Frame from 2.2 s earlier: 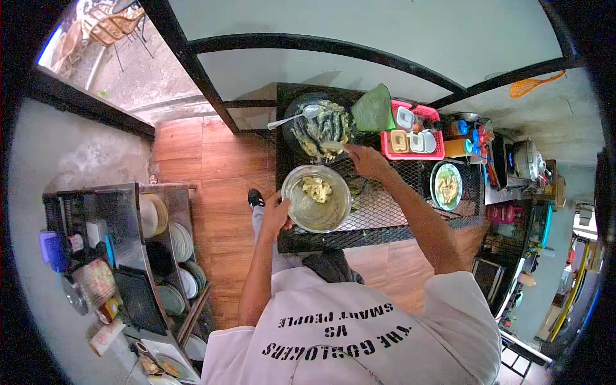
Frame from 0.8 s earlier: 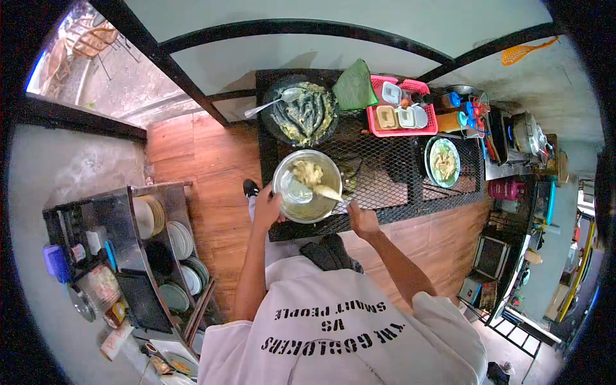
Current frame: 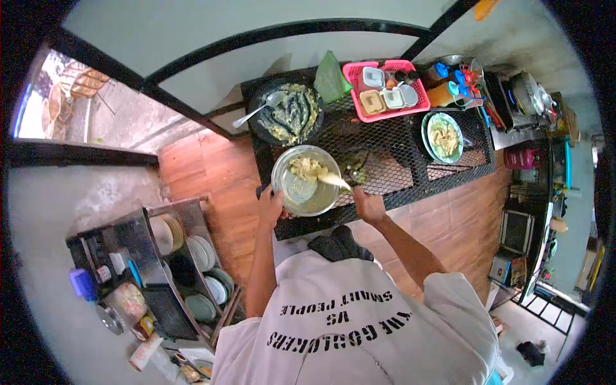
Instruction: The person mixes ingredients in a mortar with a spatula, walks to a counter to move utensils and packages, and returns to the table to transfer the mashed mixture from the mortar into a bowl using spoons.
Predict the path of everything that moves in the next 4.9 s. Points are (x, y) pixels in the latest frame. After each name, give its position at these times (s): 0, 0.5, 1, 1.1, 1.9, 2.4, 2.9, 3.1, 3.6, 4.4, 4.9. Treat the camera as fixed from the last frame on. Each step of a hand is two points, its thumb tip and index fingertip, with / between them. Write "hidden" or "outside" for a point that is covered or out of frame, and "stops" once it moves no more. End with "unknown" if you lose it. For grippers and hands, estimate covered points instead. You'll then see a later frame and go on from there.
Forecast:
cream plastic spatula: (334, 180) (341, 167) (301, 99) (303, 107) (294, 99) (280, 105) (296, 85) (284, 104) (292, 101) (302, 111) (293, 116)
metal spoon: (258, 110) (258, 110) (258, 110) (258, 110) (253, 93) (251, 89) (252, 87) (254, 86) (257, 88) (257, 91) (258, 104)
left hand: (280, 190)/(283, 189) (284, 187)/(285, 185) (249, 128)/(249, 138) (248, 119)/(246, 133) (234, 88)/(233, 94) (233, 79)/(233, 85) (235, 77)/(236, 80) (235, 76)/(236, 79) (239, 78)/(242, 79) (240, 79)/(243, 81) (245, 92)/(248, 92)
right hand: (355, 195)/(358, 194) (354, 186)/(356, 189) (312, 122)/(307, 103) (308, 128)/(308, 113) (284, 123)/(294, 105) (276, 123)/(283, 109) (289, 106)/(298, 93) (276, 118)/(286, 110) (284, 122)/(291, 111) (296, 128)/(304, 117) (291, 125)/(301, 124)

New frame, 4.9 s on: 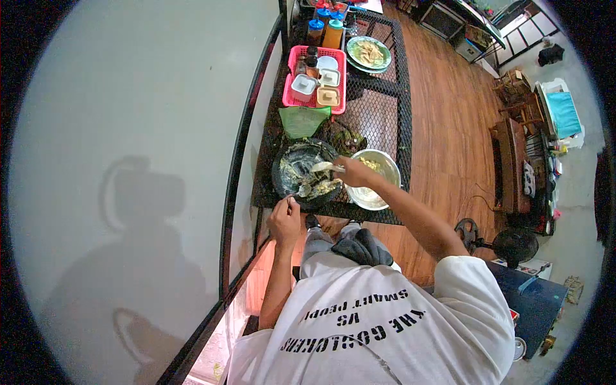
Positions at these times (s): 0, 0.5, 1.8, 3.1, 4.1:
cream plastic spatula: (325, 167) (323, 180) (391, 185) (389, 183) (385, 172)
metal spoon: (300, 193) (304, 192) (376, 191) (367, 182) (362, 181)
left hand: (292, 200)/(291, 197) (294, 194)/(290, 200) (377, 207)/(372, 201) (355, 203)/(358, 193) (354, 192)/(353, 194)
right hand: (335, 172)/(335, 164) (342, 188)/(343, 180) (398, 198)/(393, 199) (397, 196)/(391, 198) (398, 192)/(395, 188)

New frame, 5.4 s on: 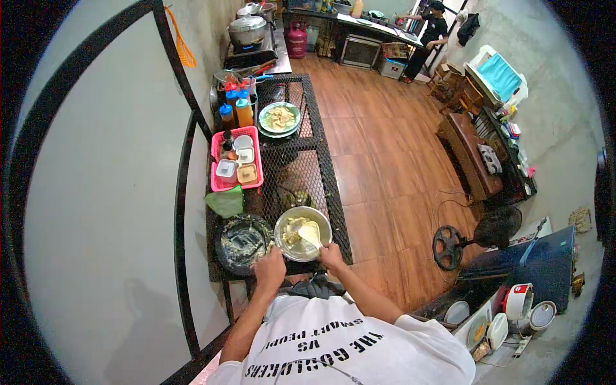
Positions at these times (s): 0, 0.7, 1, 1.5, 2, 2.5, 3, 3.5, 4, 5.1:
cream plastic spatula: (312, 235) (310, 231) (255, 236) (240, 249) (220, 234) (233, 254) (238, 235) (243, 240) (257, 254) (235, 242)
metal spoon: (287, 240) (261, 245) (224, 267) (210, 273) (204, 266) (205, 263) (210, 263) (215, 258) stops
left hand: (279, 252)/(277, 255) (256, 267)/(256, 270) (225, 287)/(228, 287) (215, 296)/(218, 295) (210, 290)/(214, 289) (210, 289)/(214, 287) (213, 286)/(218, 285) (217, 281)/(221, 281) (216, 281)/(220, 280) (214, 278)/(218, 277)
right hand: (320, 248)/(316, 247) (322, 244)/(317, 248) (272, 245)/(269, 238) (255, 246)/(243, 241) (237, 238)/(229, 231) (246, 255)/(238, 249) (251, 237)/(246, 230) (256, 246)/(250, 239) (269, 257)/(263, 249) (244, 242)/(241, 236)

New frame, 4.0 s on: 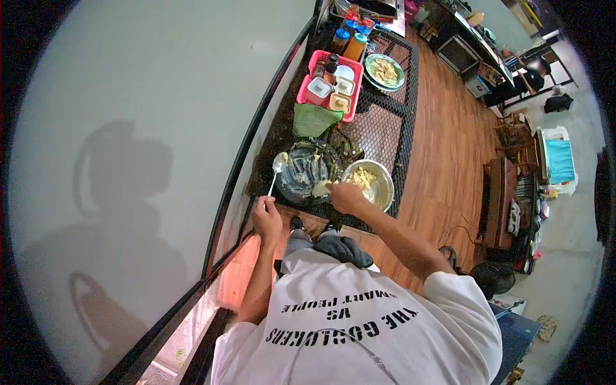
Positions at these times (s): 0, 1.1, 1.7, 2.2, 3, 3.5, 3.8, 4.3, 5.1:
cream plastic spatula: (322, 189) (305, 165) (321, 190) (361, 186) (388, 204) (390, 187) (386, 185) (386, 185) (393, 184)
metal spoon: (276, 172) (277, 168) (283, 168) (330, 178) (366, 194) (371, 188) (372, 188) stops
left hand: (269, 199)/(272, 199) (269, 195)/(272, 195) (275, 193)/(276, 193) (313, 201)/(309, 204) (351, 208)/(352, 202) (360, 196)/(357, 199) (363, 199)/(360, 201) (366, 205)/(364, 207) (372, 212)/(366, 213)
right hand: (335, 197)/(330, 186) (317, 170)/(314, 162) (334, 189)/(328, 183) (372, 193)/(368, 200) (392, 216)/(389, 221) (393, 207)/(399, 191) (393, 204)/(393, 198) (397, 207)/(397, 204) (400, 203)/(400, 200)

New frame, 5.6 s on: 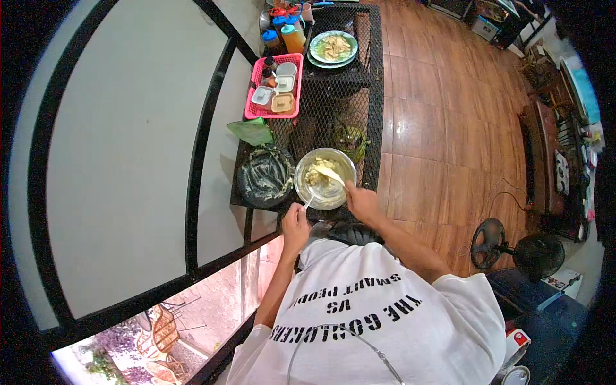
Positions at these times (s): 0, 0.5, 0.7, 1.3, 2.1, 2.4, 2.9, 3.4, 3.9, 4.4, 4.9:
cream plastic spatula: (329, 174) (330, 172) (324, 177) (333, 173) (339, 174) (338, 171) (301, 172) (279, 178) (276, 168) (266, 166) (274, 180)
metal spoon: (312, 196) (308, 204) (307, 204) (308, 201) (305, 198) (304, 193) (264, 193) (257, 197) (249, 195) (251, 200) (251, 201)
left hand: (302, 207)/(303, 212) (302, 208)/(300, 211) (301, 209)/(299, 211) (298, 208)/(298, 212) (297, 208)/(297, 214) (297, 207)/(297, 212) (254, 212)/(257, 215) (249, 207)/(251, 211) (240, 211)/(242, 215) (244, 209)/(245, 212) (245, 213)/(246, 217)
right hand: (349, 193)/(351, 186) (347, 192)/(348, 187) (342, 195)/(343, 191) (349, 198)/(351, 192) (350, 197)/(352, 190) (351, 194)/(353, 188) (316, 188)/(318, 181) (298, 192)/(291, 175) (288, 181)/(290, 173) (285, 174)/(282, 166) (296, 187)/(287, 179)

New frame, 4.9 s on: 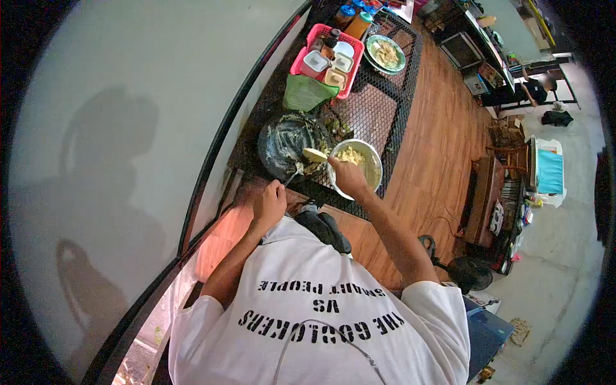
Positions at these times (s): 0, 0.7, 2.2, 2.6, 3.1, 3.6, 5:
cream plastic spatula: (316, 156) (322, 160) (387, 168) (371, 168) (373, 171) (308, 127) (296, 149)
metal spoon: (295, 173) (297, 165) (356, 174) (350, 173) (339, 169) (279, 159) (254, 149)
left hand: (284, 185)/(281, 190) (279, 178)/(278, 186) (343, 178)/(338, 183) (335, 178)/(335, 185) (321, 177)/(318, 185) (260, 180)/(263, 187) (237, 175)/(242, 183)
right hand: (341, 172)/(331, 159) (333, 180)/(331, 176) (388, 194)/(389, 186) (373, 199)/(379, 184) (374, 198)/(377, 187) (320, 147)/(316, 130) (311, 157)/(304, 148)

